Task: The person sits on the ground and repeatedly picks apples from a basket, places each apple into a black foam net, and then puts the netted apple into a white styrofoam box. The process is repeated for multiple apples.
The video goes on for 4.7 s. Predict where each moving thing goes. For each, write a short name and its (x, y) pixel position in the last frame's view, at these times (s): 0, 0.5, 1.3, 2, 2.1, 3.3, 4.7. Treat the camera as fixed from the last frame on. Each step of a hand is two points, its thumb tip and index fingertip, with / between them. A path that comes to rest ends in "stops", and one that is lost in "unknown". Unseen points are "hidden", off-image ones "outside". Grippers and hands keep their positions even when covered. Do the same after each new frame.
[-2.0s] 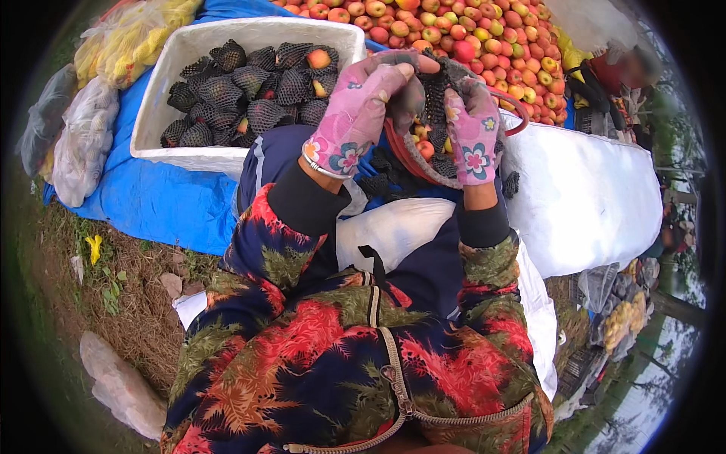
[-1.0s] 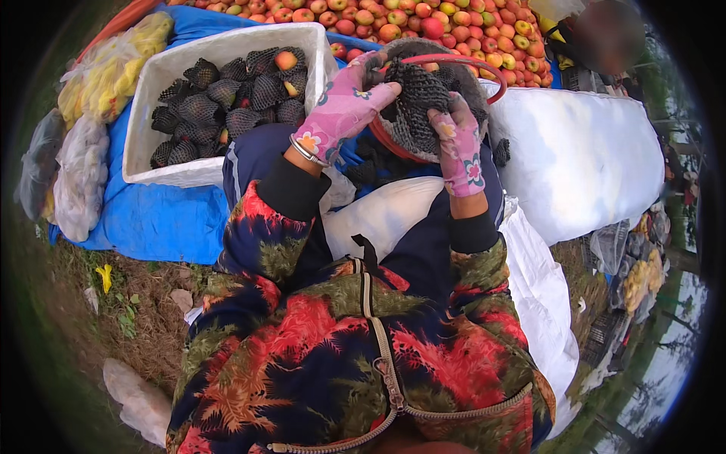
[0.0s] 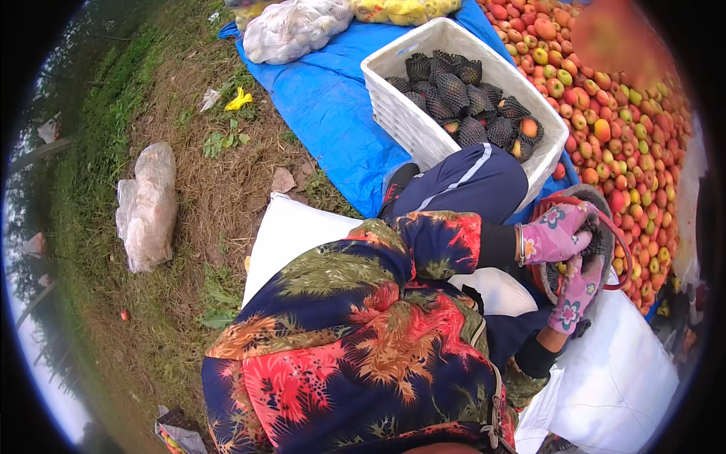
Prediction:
black foam net: (590, 236) (330, 187) hidden hidden hidden hidden hidden
black foam net: hidden hidden (563, 273) (563, 256) (559, 250) (547, 307) (573, 287)
left hand: (588, 237)/(593, 217) (319, 164)/(320, 166) (502, 103)/(505, 97) (534, 140)/(545, 135) (542, 143)/(550, 137) (570, 298)/(557, 301) (577, 278)/(573, 282)
right hand: (580, 247)/(592, 230) (347, 219)/(350, 207) (581, 260)/(578, 254) (570, 253)/(569, 252) (565, 250)/(565, 248) (551, 302)/(561, 302) (555, 303)/(565, 298)

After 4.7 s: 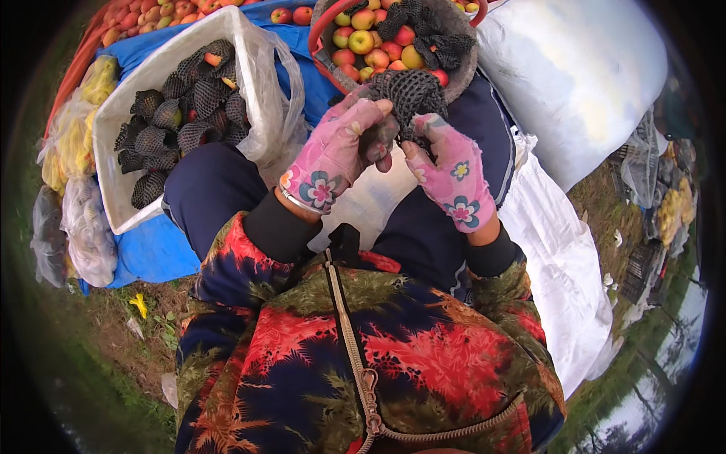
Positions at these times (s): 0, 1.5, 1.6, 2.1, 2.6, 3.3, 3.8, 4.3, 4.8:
black foam net: (406, 100) (341, 47) (350, 49) (370, 77) (427, 77) (129, 131) (154, 143) hidden hidden
large red apple: hidden (431, 72) (458, 76) (430, 80) (405, 57) (121, 139) hidden hidden hidden
black foam net: (400, 76) (400, 76) (400, 76) (400, 76) (400, 76) (400, 76) (379, 60) (404, 58) (425, 178)
left hand: (380, 104)/(389, 106) (310, 40)/(328, 13) (318, 43)/(336, 15) (348, 60)/(368, 36) (315, 42)/(366, 17) (122, 146)/(105, 135) (127, 159)/(119, 152) (393, 59)/(386, 37) (418, 179)/(444, 156)
right hand: (408, 145)/(412, 123) (441, 109)/(448, 22) (500, 96)/(459, 34) (466, 56)/(432, 55) (423, 51)/(397, 38) (184, 195)/(162, 179) (379, 66)/(381, 56) (412, 40)/(410, 30) (424, 147)/(423, 128)

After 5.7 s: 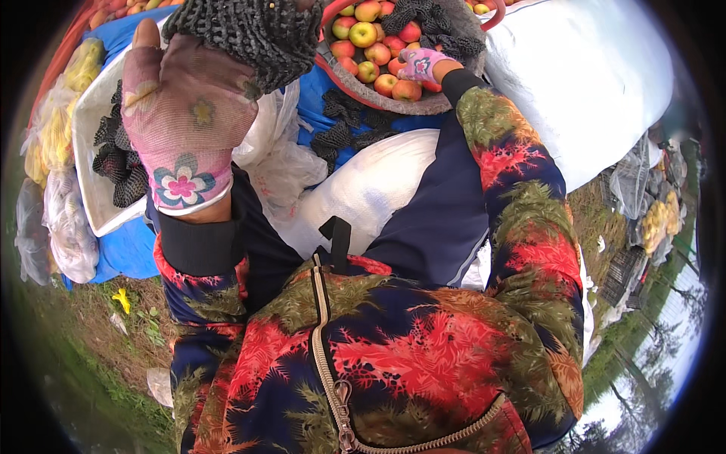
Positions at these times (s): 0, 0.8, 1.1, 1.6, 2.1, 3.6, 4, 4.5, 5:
black foam net: (252, 34) (290, 54) (290, 38) (295, 30) (295, 21) (338, 189) (113, 145) (169, 162) (107, 148)
red-yellow apple: hidden (445, 40) (445, 61) hidden hidden hidden hidden hidden hidden
yellow-green and red apple: hidden hidden hidden hidden hidden (356, 202) (139, 144) (174, 158) (104, 146)
left hand: (144, 51)/(178, 44) (259, 9)/(296, 1) (233, 34)/(252, 29) (224, 45)/(237, 49) (201, 47)/(236, 31) (239, 355)/(316, 201) (128, 156)/(119, 112) (129, 193)/(143, 114) (109, 140)/(87, 133)
right hand: (399, 75)/(403, 61) (472, 19)/(440, 13) (446, 36)/(431, 42) (418, 78)/(416, 68) (365, 76)/(363, 67) (395, 142)/(332, 105) (206, 176)/(173, 161) (222, 111)/(190, 103) (165, 225)/(152, 201)

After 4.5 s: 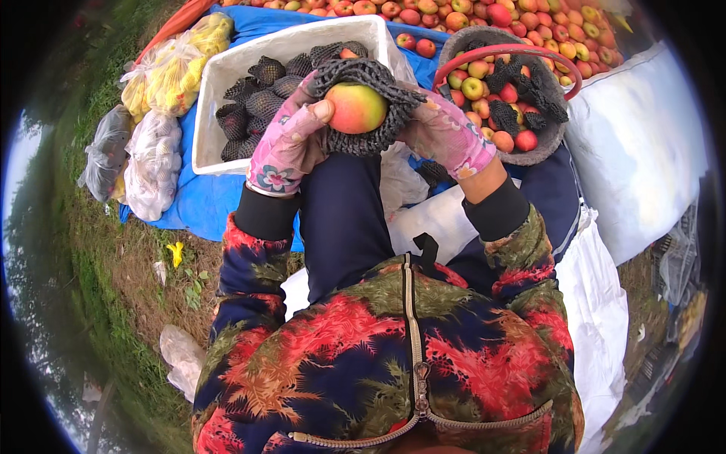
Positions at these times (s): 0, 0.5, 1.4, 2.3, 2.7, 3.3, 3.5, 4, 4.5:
black foam net: (361, 104) (277, 84) (264, 129) stops
yellow-green and red apple: (355, 109) (270, 83) (262, 128) stops
black foam net: (505, 117) (505, 117) (514, 94) (488, 188) (494, 186) (481, 179) (483, 182) (491, 179) (509, 162)
left hand: (330, 103)/(345, 68) (275, 82)/(254, 67) (484, 82)/(474, 57) (496, 182)/(483, 171) (498, 167)/(490, 167) (483, 170)/(486, 160) (480, 166)/(481, 160) (487, 160)/(486, 159) (501, 188)/(509, 172)
right hand: (408, 92)/(375, 81) (318, 156)/(319, 131) (528, 88)/(527, 81) (490, 188)/(490, 176) (507, 175)/(496, 173) (479, 184)/(482, 179) (486, 185)/(483, 181) (491, 174)/(488, 168) (507, 171)/(519, 163)

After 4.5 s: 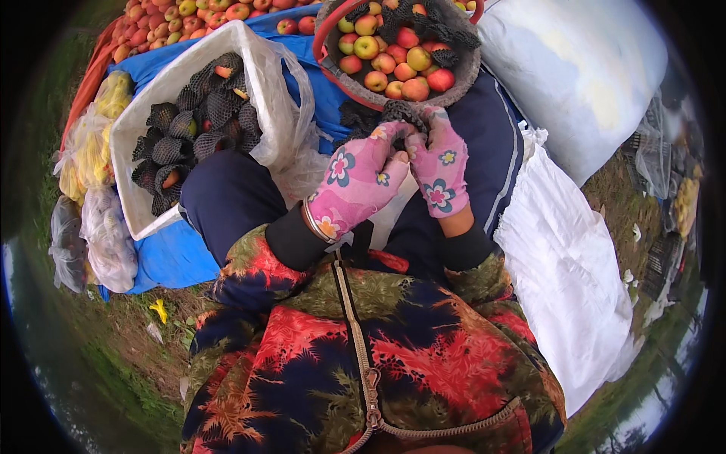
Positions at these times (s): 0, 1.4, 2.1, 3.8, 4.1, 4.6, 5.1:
black foam net: (403, 119) (233, 31) (305, 69) (145, 127) hidden hidden hidden
black foam net: hidden hidden hidden (396, 25) (384, 35) (393, 124) (403, 142)
left hand: (399, 153)/(406, 130) (172, 90)/(210, 57) (343, 79)/(347, 43) (145, 136)/(136, 135) (147, 93)/(140, 81) (389, 120)/(387, 88) (414, 182)/(427, 158)
right hand: (409, 128)/(422, 113) (381, 93)/(375, 77) (399, 44)/(368, 73) (432, 58)/(430, 47) (390, 26)/(395, 19) (421, 121)/(423, 108) (432, 127)/(430, 119)

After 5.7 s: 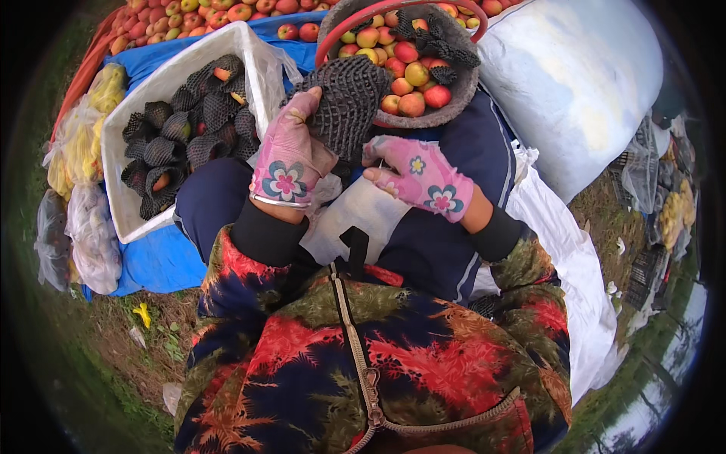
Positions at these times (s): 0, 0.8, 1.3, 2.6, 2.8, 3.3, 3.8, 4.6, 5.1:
black foam net: (346, 104) (316, 87) (308, 94) (332, 85) (347, 120) (253, 156) (147, 114) (145, 128) (145, 128)
red apple with yellow patch: hidden hidden hidden (366, 99) (338, 91) (256, 163) (143, 115) (150, 130) (150, 130)
left hand: (314, 93)/(335, 81) (268, 90)/(288, 82) (270, 107)/(277, 99) (374, 109)/(360, 67) (314, 91)/(350, 66) (209, 194)/(256, 100) (149, 113)/(130, 102) (202, 127)/(213, 114) (312, 84)/(315, 69)
right hand: (375, 163)/(375, 149) (412, 47)/(418, 41) (388, 68)/(396, 46) (388, 64)/(375, 81) (413, 59)/(395, 72) (330, 69)/(312, 39) (351, 72)/(350, 47) (341, 132)/(338, 127) (374, 87)/(378, 80)

